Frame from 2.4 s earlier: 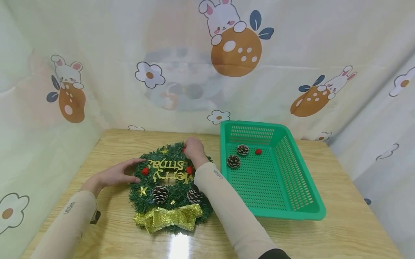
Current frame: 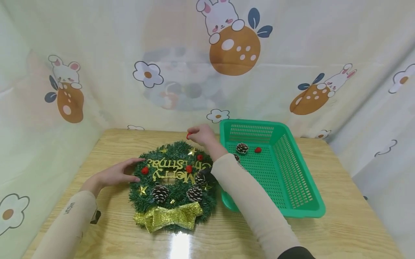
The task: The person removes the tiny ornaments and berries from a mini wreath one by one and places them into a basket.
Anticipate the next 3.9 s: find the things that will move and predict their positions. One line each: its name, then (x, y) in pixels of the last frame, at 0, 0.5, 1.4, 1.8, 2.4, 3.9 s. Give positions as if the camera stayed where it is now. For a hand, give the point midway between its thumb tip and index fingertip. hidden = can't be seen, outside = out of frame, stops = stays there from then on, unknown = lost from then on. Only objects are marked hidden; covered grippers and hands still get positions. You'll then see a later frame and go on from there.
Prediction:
small red berry: (189, 135) (200, 126) (249, 129) (260, 139) (262, 148) (266, 154)
right hand: (195, 133) (207, 126) (255, 127) (266, 136) (268, 144) (267, 128)

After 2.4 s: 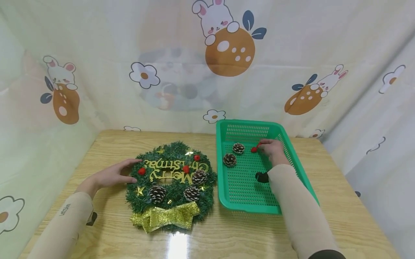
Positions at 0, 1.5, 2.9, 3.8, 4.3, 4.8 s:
right hand: (264, 144) (263, 128) (195, 137) (167, 166) (163, 174) (162, 179)

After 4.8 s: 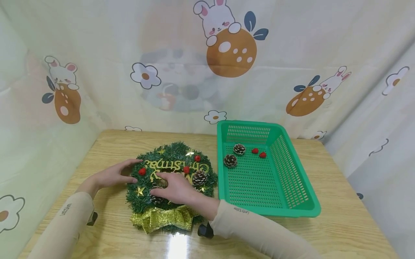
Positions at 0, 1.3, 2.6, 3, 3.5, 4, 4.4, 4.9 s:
white-tipped pine cone: (157, 196) (158, 190) (172, 164) (189, 152) (215, 147) (227, 149) (230, 152) (230, 163)
right hand: (162, 180) (160, 187) (175, 162) (191, 151) (217, 144) (230, 145) (233, 148) (233, 160)

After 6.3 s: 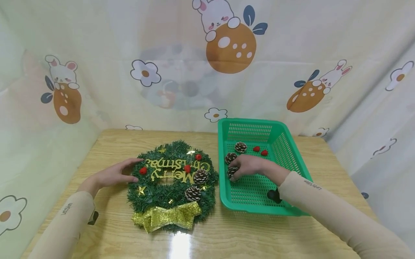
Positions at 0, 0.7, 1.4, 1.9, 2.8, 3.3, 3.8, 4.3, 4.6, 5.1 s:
right hand: (236, 171) (237, 164) (230, 141) (221, 140) (203, 151) (200, 157) (197, 162) (200, 169) (204, 174) (203, 176)

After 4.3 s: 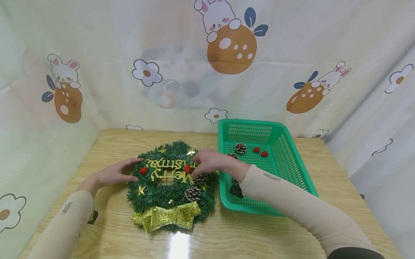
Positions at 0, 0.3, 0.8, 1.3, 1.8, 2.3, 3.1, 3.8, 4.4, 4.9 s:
white-tipped pine cone: (200, 179) (201, 180) (199, 177) (199, 171) (204, 158) (213, 148) (242, 138) (252, 154) (252, 158) (251, 158)
right hand: (200, 169) (204, 174) (203, 176) (206, 175) (206, 160) (215, 145) (242, 139) (254, 151) stops

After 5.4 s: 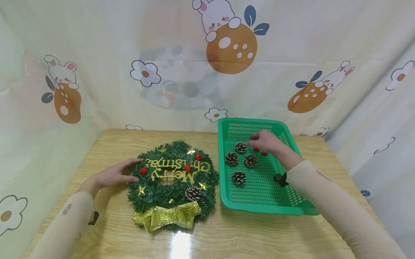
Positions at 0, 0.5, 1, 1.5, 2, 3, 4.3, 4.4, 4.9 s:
right hand: (253, 140) (245, 126) (227, 124) (203, 126) (177, 137) (150, 158) (149, 169) stops

